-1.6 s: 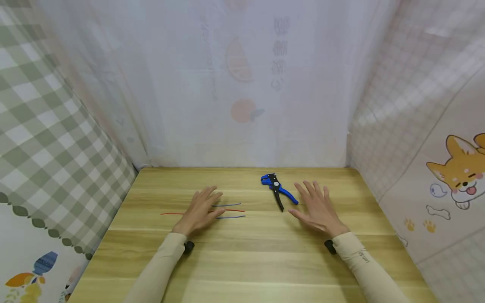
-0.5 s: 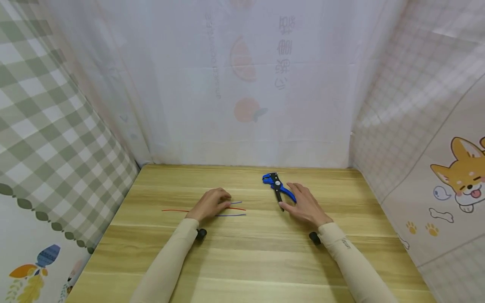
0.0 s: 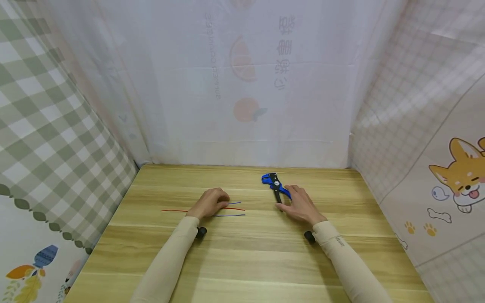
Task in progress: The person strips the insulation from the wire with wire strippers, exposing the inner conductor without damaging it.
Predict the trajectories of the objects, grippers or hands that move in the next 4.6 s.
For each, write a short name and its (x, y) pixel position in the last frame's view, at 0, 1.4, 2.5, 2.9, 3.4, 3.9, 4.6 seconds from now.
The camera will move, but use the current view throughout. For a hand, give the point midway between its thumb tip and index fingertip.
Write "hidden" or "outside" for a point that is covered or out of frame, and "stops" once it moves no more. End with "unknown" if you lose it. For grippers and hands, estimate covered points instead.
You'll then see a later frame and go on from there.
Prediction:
blue and black wire stripper: (277, 187) (286, 195) (298, 194) (300, 196) (297, 201) (294, 205) (289, 206)
short blue wire: (230, 203) (229, 195) (232, 183) (234, 183) (239, 187) (243, 187) (243, 184)
left hand: (233, 204) (232, 196) (235, 187) (235, 187) (240, 191) stops
right hand: (285, 196) (293, 203) (297, 208) (294, 209) (288, 217) (284, 220) (282, 220)

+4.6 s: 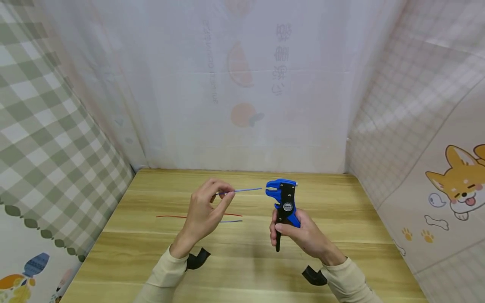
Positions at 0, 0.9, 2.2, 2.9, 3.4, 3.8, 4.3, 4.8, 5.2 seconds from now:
short blue wire: (239, 190) (247, 194) (248, 196) (249, 196) stops
left hand: (238, 194) (245, 197) stops

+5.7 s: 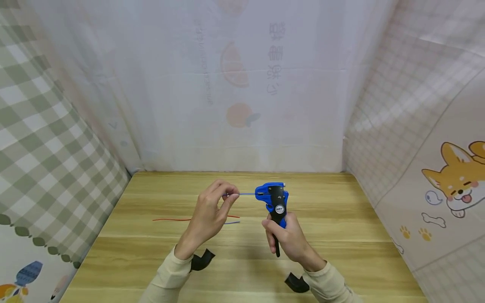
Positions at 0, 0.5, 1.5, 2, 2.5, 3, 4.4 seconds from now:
blue and black wire stripper: (280, 215) (279, 214) (278, 215) (278, 215) (297, 209) (296, 207) (302, 210)
short blue wire: (243, 194) (243, 194) (241, 194) (242, 194) (219, 189) (212, 188) (219, 194)
left hand: (243, 196) (243, 196) (242, 197) (242, 197) (221, 192) (213, 191) (221, 196)
right hand: (269, 228) (270, 228) (269, 230) (270, 230) (285, 222) (285, 216) (291, 217)

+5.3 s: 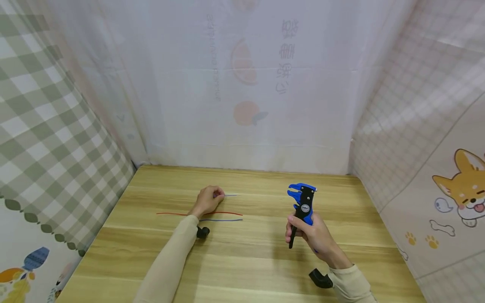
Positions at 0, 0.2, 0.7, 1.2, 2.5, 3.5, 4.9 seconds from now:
blue and black wire stripper: (304, 214) (304, 214) (303, 215) (304, 216) (299, 223) stops
long red wire: (209, 213) (209, 213) (209, 213) (209, 213) (209, 213) (189, 214) (189, 207)
left hand: (227, 197) (228, 198) (229, 198) (229, 196) (225, 211) (224, 215) (221, 198)

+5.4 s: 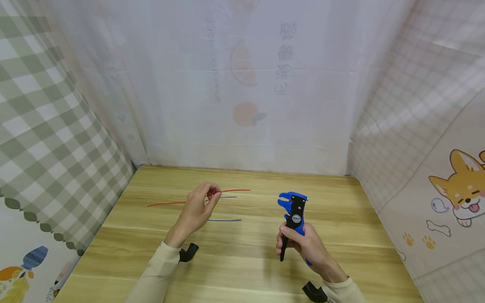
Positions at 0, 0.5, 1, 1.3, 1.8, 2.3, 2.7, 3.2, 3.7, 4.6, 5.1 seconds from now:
blue and black wire stripper: (296, 224) (290, 225) stops
long red wire: (186, 202) (202, 195) (205, 196) (208, 196) (213, 196) stops
left hand: (225, 195) (230, 195) (234, 196) (237, 197) (241, 198) (243, 198) (244, 199) stops
right hand: (285, 232) (280, 235) (277, 235) (276, 235) (274, 234) (274, 235) (274, 233) (273, 234) stops

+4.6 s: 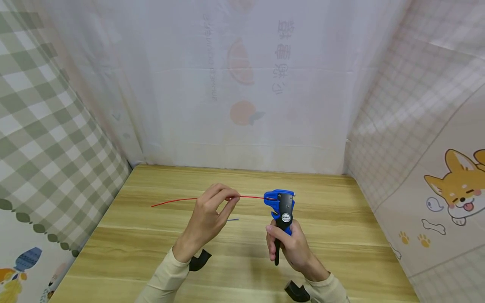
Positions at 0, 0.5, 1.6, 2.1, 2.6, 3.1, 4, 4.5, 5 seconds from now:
long red wire: (213, 197) (213, 197) (214, 198) (215, 198) (215, 197) (213, 198) (211, 198) (210, 198) (196, 198)
left hand: (244, 200) (244, 200) (243, 200) (244, 200) (243, 199) (241, 199) (241, 200) (239, 199) (229, 196)

